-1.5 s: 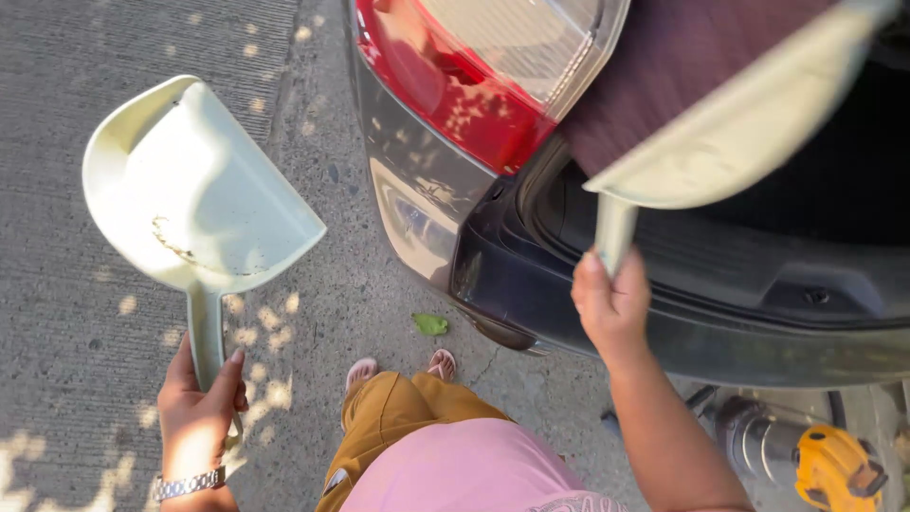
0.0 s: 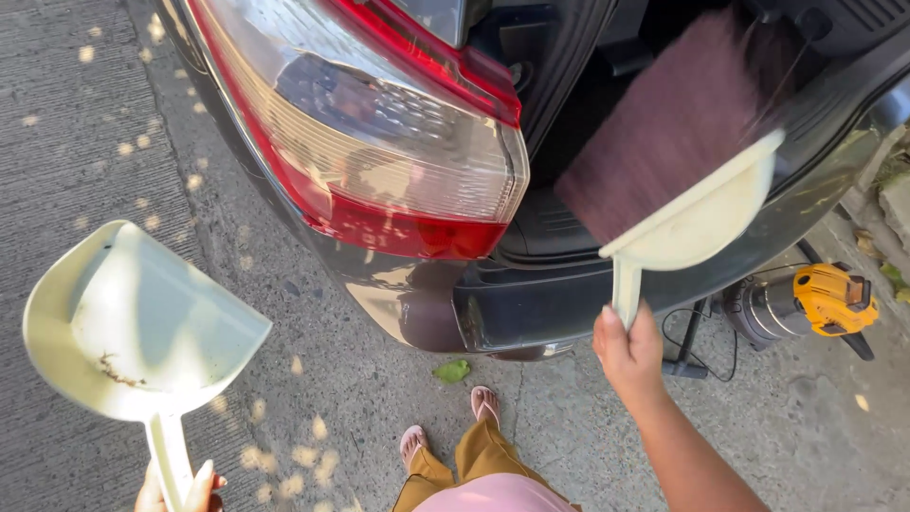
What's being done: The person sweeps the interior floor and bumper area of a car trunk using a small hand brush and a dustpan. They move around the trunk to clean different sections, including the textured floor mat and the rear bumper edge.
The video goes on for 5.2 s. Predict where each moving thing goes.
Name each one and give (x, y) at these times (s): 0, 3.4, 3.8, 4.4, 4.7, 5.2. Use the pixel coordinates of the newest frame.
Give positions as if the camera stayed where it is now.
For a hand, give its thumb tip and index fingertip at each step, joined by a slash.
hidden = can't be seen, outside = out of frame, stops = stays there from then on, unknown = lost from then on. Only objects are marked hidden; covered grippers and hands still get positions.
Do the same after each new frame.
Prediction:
pale green dustpan: (142, 334) hidden (234, 315) (241, 323) (246, 326) (243, 331)
hand brush with purple bristles: (680, 192) (865, 151) (824, 155) (668, 44) (761, 131) (678, 55)
right hand: (606, 312)/(609, 324) (762, 45)/(772, 130) (875, 60)/(829, 69) (647, 55)/(653, 55) (730, 18)/(742, 60) (647, 62)/(644, 55)

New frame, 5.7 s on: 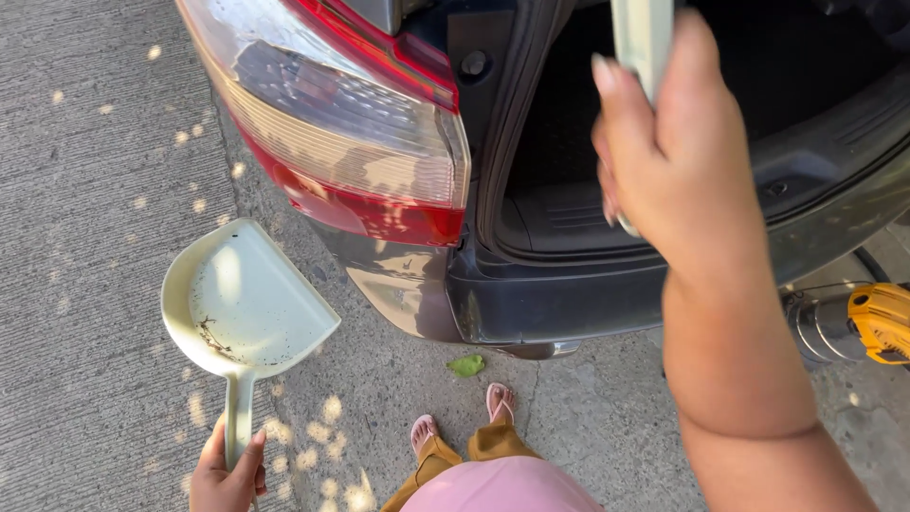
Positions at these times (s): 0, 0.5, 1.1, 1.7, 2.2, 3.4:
pale green dustpan: (245, 310) (235, 308) (235, 310) (256, 354) hidden (532, 301)
hand brush with purple bristles: (643, 43) (652, 41) (628, 143) (734, 368) (592, 339) (849, 342)
left hand: (262, 435)/(252, 411) (253, 432)/(229, 404) (241, 441)/(234, 417) (280, 483)/(270, 489) unknown
right hand: (605, 69)/(632, 69) (626, 116)/(628, 112) (603, 289)/(608, 289) (694, 453)/(701, 455) (640, 419)/(643, 420) (831, 395)/(816, 398)

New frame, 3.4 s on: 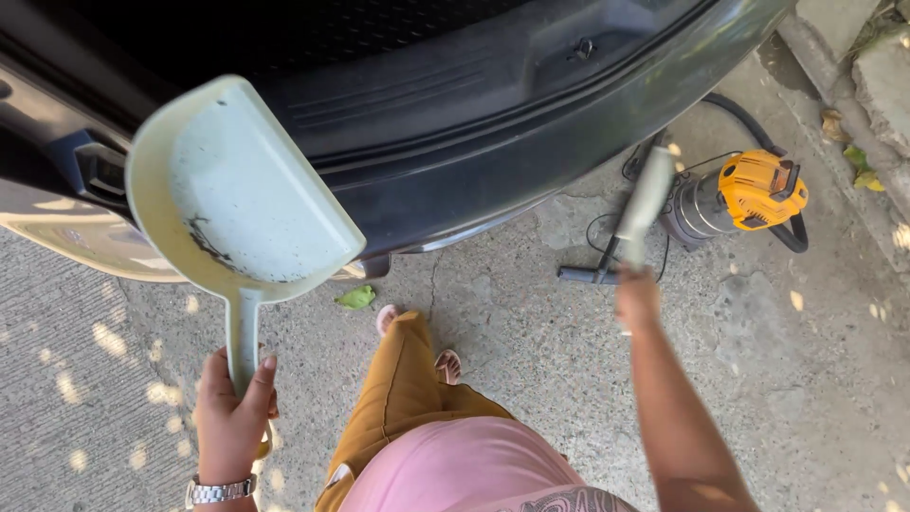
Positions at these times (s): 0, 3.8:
hand brush with purple bristles: (643, 206) outside
right hand: (623, 264)/(617, 269) outside

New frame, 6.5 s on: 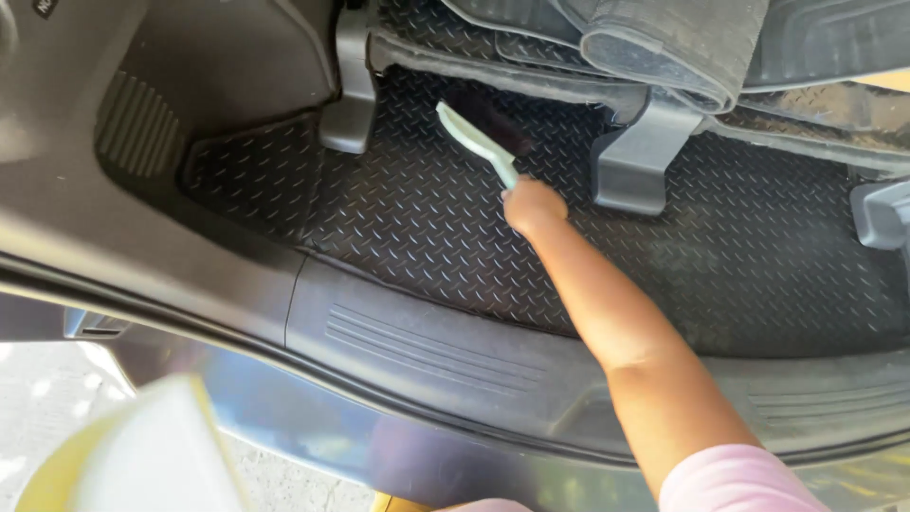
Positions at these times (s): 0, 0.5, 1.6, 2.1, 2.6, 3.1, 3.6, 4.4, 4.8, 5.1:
pale green dustpan: (135, 462) (323, 337) (379, 243) (391, 210) (397, 208) (390, 210) (390, 209) (502, 234) (618, 272) (664, 279)
hand brush with purple bristles: (481, 138) (359, 191) (473, 190) (522, 187) (553, 169) (575, 146) (435, 147) (569, 273) (825, 308) (823, 274)
left hand: (304, 471)/(279, 373) (311, 484)/(285, 427) (364, 337)/(350, 299) (374, 309)/(360, 273) (374, 305)/(360, 271) (367, 307)/(355, 266) (371, 307)/(357, 268) (447, 309)/(448, 273) (550, 339)/(553, 299) (605, 361)/(600, 310)
right hand: (506, 189)/(521, 189) (445, 252)/(424, 228) (517, 260)/(512, 237) (546, 263)/(549, 249) (566, 243)/(569, 229) (595, 209)/(595, 195) (495, 200)/(481, 192) (625, 369)/(618, 345) (827, 383)/(833, 369) (818, 344)/(826, 327)

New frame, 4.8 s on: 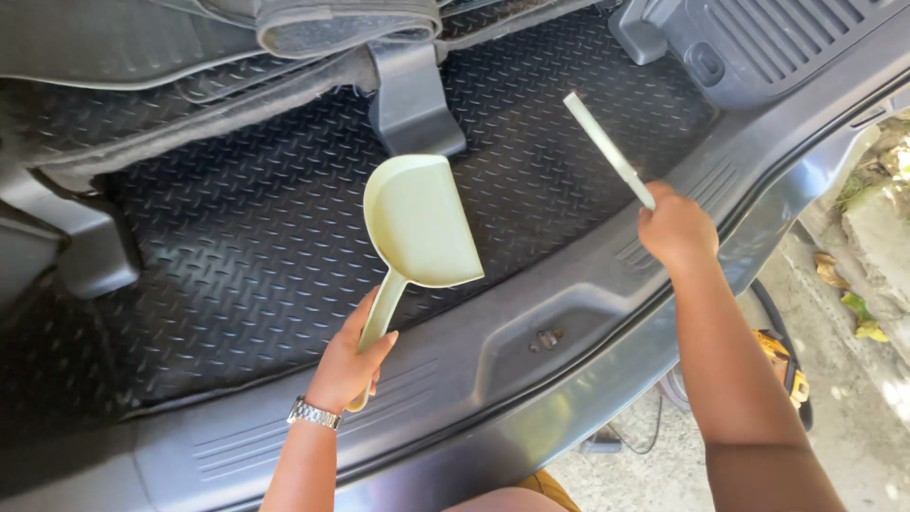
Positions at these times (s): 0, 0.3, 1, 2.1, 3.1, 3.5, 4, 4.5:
pale green dustpan: (418, 233) (465, 211) (490, 195) (527, 164) (550, 163) stops
hand brush with purple bristles: (607, 148) (607, 113) (562, 41) (674, 92) (630, 149) (653, 128) (651, 130) (642, 126)
left hand: (393, 334)/(381, 293) (454, 317)/(431, 273) (494, 287)/(467, 253) (522, 240)/(497, 214) (535, 244)/(518, 213) stops
right hand: (641, 209)/(643, 193) (636, 173)/(637, 154) (605, 78)/(590, 74) (720, 154)/(714, 143) (680, 215)/(650, 189) (688, 194)/(667, 171) (692, 194)/(667, 174) (686, 187)/(662, 168)

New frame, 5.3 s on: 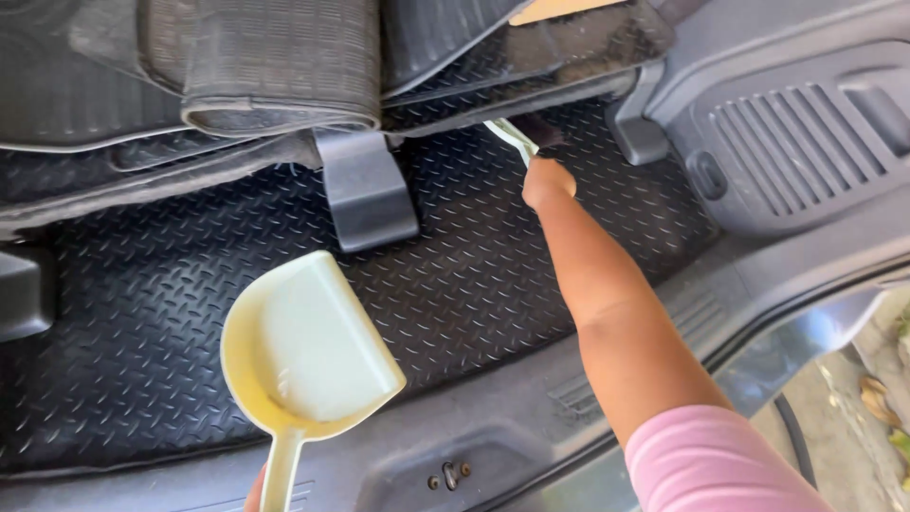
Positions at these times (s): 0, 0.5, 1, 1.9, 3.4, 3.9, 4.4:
pale green dustpan: (306, 358) hidden hidden outside hidden hidden outside
hand brush with purple bristles: (516, 137) (470, 232) (630, 226) (316, 379) (116, 320) (217, 411) (690, 249)
right hand: (538, 180)/(542, 166) (550, 277)/(524, 250) (644, 285)/(673, 284) (389, 432)/(404, 425) (194, 331)/(219, 321) (323, 420)/(341, 429) (713, 319)/(751, 320)

